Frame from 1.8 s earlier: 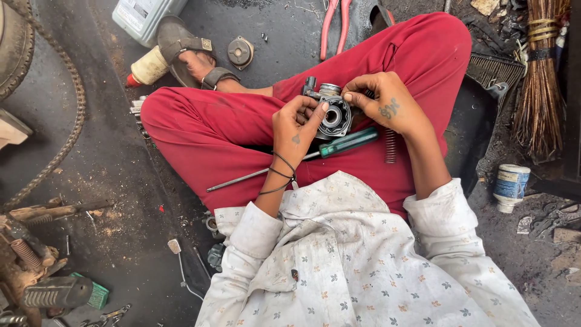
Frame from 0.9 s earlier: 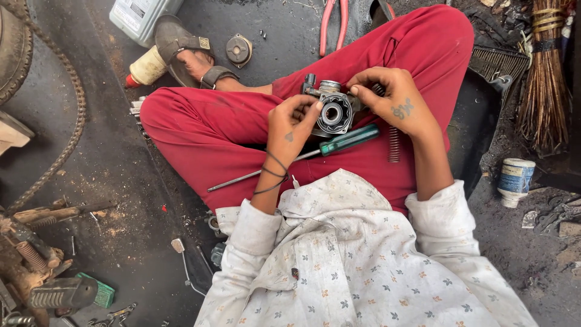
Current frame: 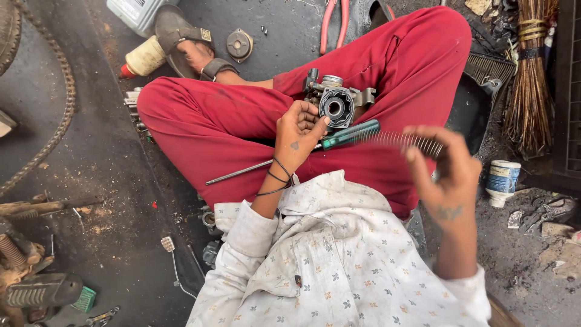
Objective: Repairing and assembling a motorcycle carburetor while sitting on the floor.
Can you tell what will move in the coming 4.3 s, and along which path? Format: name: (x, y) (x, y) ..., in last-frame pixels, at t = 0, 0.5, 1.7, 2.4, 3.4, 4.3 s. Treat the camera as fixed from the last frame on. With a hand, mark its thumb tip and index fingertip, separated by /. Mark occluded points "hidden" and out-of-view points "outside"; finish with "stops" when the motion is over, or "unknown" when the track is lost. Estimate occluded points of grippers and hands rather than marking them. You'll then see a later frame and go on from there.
metal carburetor body: (335, 104) (341, 107) (319, 105) (315, 105) (330, 113) (339, 111)
long coil spring: (398, 140) (372, 115) hidden hidden hidden hidden
round metal carburetor cap: (239, 45) (239, 45) (239, 45) (275, 10) (350, 120) (348, 119)
left hand: (326, 120)/(317, 115) (326, 122)/(322, 115) (343, 134)/(343, 117) (334, 125)/(328, 110) (340, 134)/(336, 107) (333, 125)/(332, 112)
right hand: (400, 152)/(408, 132) (379, 122)/(387, 104) (237, 53)/(223, 20) (288, 46)/outside (366, 143)/(342, 105) (364, 139)/(337, 109)

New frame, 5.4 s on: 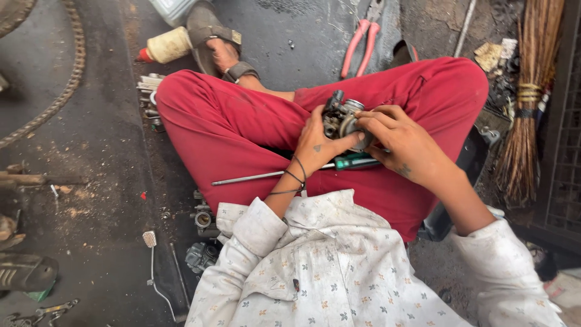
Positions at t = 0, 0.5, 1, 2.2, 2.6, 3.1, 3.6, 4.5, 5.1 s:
metal carburetor body: (343, 123) (341, 119) (334, 118) (337, 120) (339, 120) (340, 122) (336, 120) (333, 123) (332, 115)
round metal carburetor cap: (357, 133) (352, 127) (347, 128) (345, 131) (348, 130) (348, 131) (340, 127) (334, 123) (333, 116)
small screw: (290, 42) (290, 42) hidden (345, 113) (346, 114) (347, 112) hidden hidden hidden
small screw: (292, 46) (292, 46) hidden hidden hidden hidden hidden (344, 147) (342, 137)
left hand: (359, 139)/(323, 104) (352, 137)/(325, 97) (351, 136)/(315, 98) (347, 137)/(322, 101) (348, 140)/(321, 100) (348, 139)/(324, 104) (339, 130)/(325, 105) (329, 123)/(325, 112) (329, 118)/(321, 105)
right hand: (370, 153)/(357, 123) (295, 41)/(293, 25) (283, 41)/(284, 32) (347, 111)/(347, 109) (346, 112)/(342, 113) (345, 113)/(351, 105) (367, 97)/(365, 94) (350, 151)/(351, 144) (338, 145)/(341, 136)

